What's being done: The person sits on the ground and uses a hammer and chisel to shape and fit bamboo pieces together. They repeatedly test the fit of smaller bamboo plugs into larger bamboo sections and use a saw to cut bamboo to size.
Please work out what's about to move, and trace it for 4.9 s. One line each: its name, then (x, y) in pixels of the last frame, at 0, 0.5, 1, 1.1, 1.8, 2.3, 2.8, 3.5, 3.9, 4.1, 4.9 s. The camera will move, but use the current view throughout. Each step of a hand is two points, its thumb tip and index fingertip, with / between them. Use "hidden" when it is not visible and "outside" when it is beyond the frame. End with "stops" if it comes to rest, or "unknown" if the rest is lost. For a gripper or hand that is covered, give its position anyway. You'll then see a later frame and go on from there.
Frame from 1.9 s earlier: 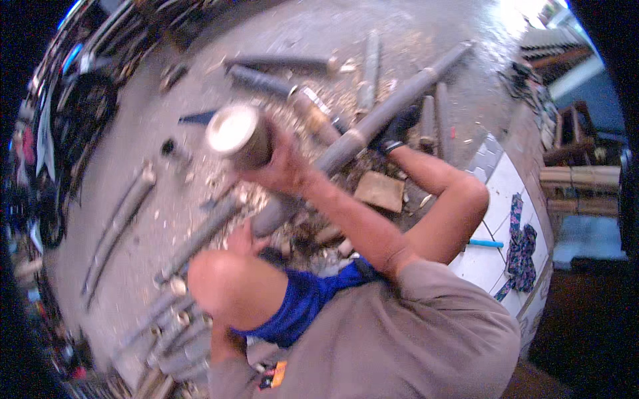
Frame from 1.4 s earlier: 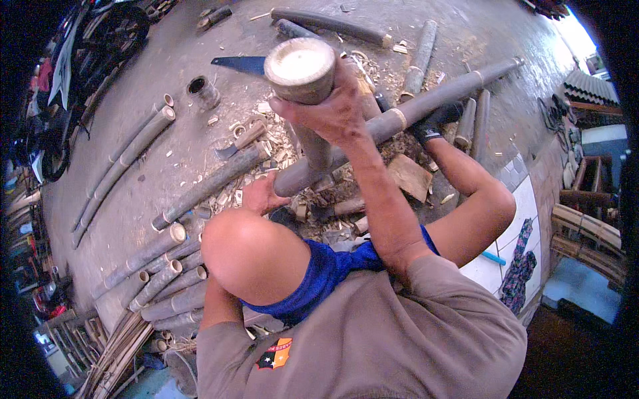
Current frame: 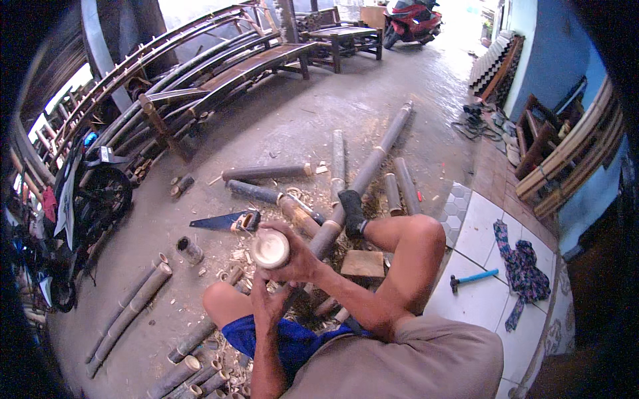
short bamboo section with a closed pale end: (280, 261) (277, 265) (311, 235) (291, 225) (414, 185) (436, 275) hidden hidden hidden hidden hidden
left hand: (290, 282)/(271, 263) (279, 259)/(271, 250) (325, 259)/(279, 209) (271, 260)/(251, 213) (184, 338)/(180, 330) (232, 333)/(230, 329) (258, 324)/(253, 316) stops
right hand: (263, 278)/(264, 224) (265, 273)/(258, 234) (298, 259)/(284, 185) (289, 270)/(287, 187) (431, 265)/(415, 257) (433, 259)/(432, 263) (425, 272)/(428, 272) (361, 298)/(361, 293) (345, 313)/(342, 309) (345, 320)/(341, 316) (359, 318)/(350, 315)

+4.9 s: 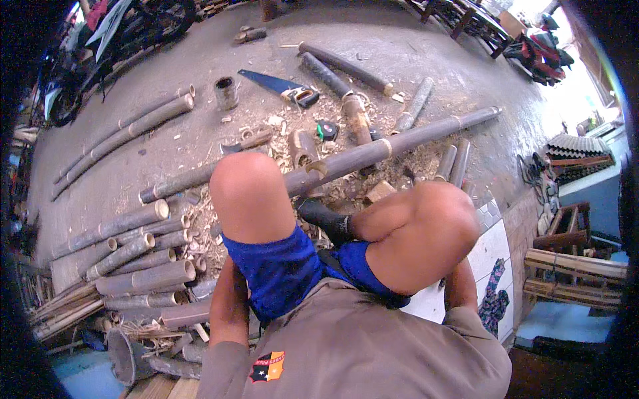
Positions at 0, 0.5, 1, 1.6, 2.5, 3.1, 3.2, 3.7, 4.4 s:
left hand: (264, 197)/(255, 188) (258, 196)/(245, 187) (249, 206)/(232, 197) (268, 204)/(253, 179) (301, 205)/(301, 172) (289, 204)/(284, 176) (288, 205)/(282, 177) (280, 209)/(269, 182) (270, 205)/(260, 186)
right hand: (382, 248)/(374, 240) (382, 231)/(378, 221) (407, 189)/(409, 181) (396, 181)/(406, 168) (395, 165)/(404, 162) (399, 164)/(407, 162) (398, 164)/(407, 161) (396, 163)/(405, 160) (398, 156)/(410, 160)

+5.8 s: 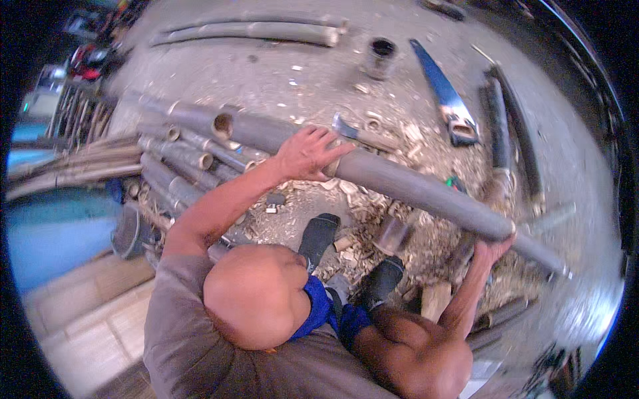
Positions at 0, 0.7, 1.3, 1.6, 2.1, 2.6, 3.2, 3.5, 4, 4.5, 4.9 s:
long bamboo pole with round holes: (369, 172) (325, 144) (261, 149) (249, 143) (235, 131) (241, 95) (233, 99) (241, 96) (239, 99) (229, 98) (231, 97)
left hand: (321, 179)/(350, 144) (334, 150)/(348, 151) (220, 124)/(238, 120) (262, 152)/(279, 150) (249, 132)/(268, 133) (289, 152)/(291, 154) (290, 181)/(291, 184) (297, 183)/(299, 186) (294, 186)/(297, 189) (294, 183)/(296, 185) (293, 182)/(295, 184)
right hand: (515, 230)/(505, 213) (432, 187)/(416, 176) (458, 292)/(475, 240) (377, 252)/(391, 209) (336, 210)/(345, 166) (367, 138)/(370, 110) (349, 157)/(357, 128) stops

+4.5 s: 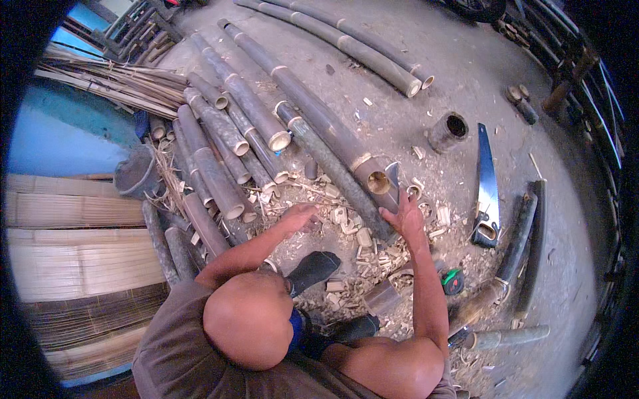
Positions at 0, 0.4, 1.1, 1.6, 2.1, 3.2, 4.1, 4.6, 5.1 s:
long bamboo pole with round holes: (300, 96) (302, 96) (311, 106) (315, 105) (314, 126) (327, 161) (357, 192) (355, 189) (363, 194)
left hand: (318, 207)/(318, 208) (318, 205)/(318, 207) (315, 205)/(315, 208) (318, 201)/(317, 206) (324, 162)/(314, 156) (327, 155)/(333, 158) (363, 239)/(390, 219) (372, 249)/(400, 228) (400, 274)/(419, 248)
right hand: (382, 211)/(403, 187) (383, 212)/(404, 189) (381, 212)/(401, 190) (379, 211)/(400, 190) (393, 269)/(420, 243) (403, 295)/(425, 270) (442, 338)/(453, 344) (458, 331)/(455, 335) (408, 350)/(409, 349)

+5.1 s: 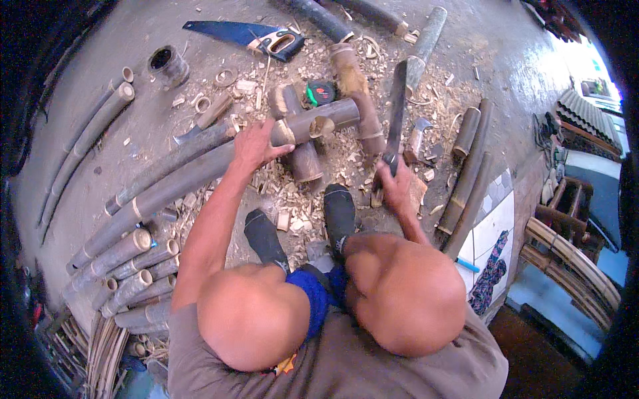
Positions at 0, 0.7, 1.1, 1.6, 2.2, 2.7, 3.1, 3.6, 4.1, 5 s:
machete with a black handle: (395, 120) (326, 149) (326, 151) (320, 152) (321, 153) (320, 150) (320, 146) (320, 143) (318, 140) (323, 144)
left hand: (289, 152)/(269, 124) (301, 138)/(275, 128) (306, 131)/(276, 123) (301, 129)/(275, 118) (294, 145)/(275, 125) (293, 143)/(274, 127) (297, 149)/(273, 124) (290, 152)/(271, 126) (285, 154)/(269, 128) (281, 155)/(268, 128)
right hand: (380, 164)/(381, 161) (338, 207)/(344, 178) (336, 205)/(342, 175) (332, 208)/(336, 178) (332, 203)/(336, 176) (332, 203)/(337, 173) (331, 201)/(336, 169) (331, 193)/(334, 164) (333, 192)/(336, 160) (335, 191)/(338, 158)

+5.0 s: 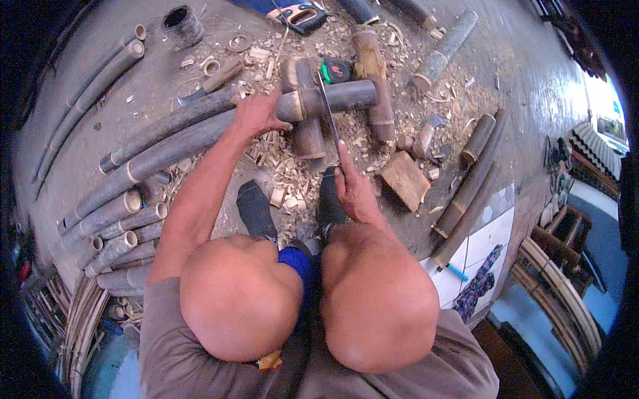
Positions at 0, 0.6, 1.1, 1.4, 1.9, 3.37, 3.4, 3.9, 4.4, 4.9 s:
left hand: (285, 126)/(275, 96) (282, 127)/(270, 97) (277, 130)/(270, 96) (276, 128)/(266, 97) (274, 131)/(264, 100) (253, 220)/(239, 211) (247, 230)/(233, 223) (249, 305)/(238, 324) (247, 329)/(252, 337) (250, 326)/(252, 339)
right hand: (335, 171)/(344, 137) (336, 167)/(343, 133) (335, 169)/(345, 136) (336, 170)/(345, 136) (339, 176)/(348, 142) (412, 100)/(425, 82) (412, 98)/(425, 81) (410, 54)/(418, 34) outside outside

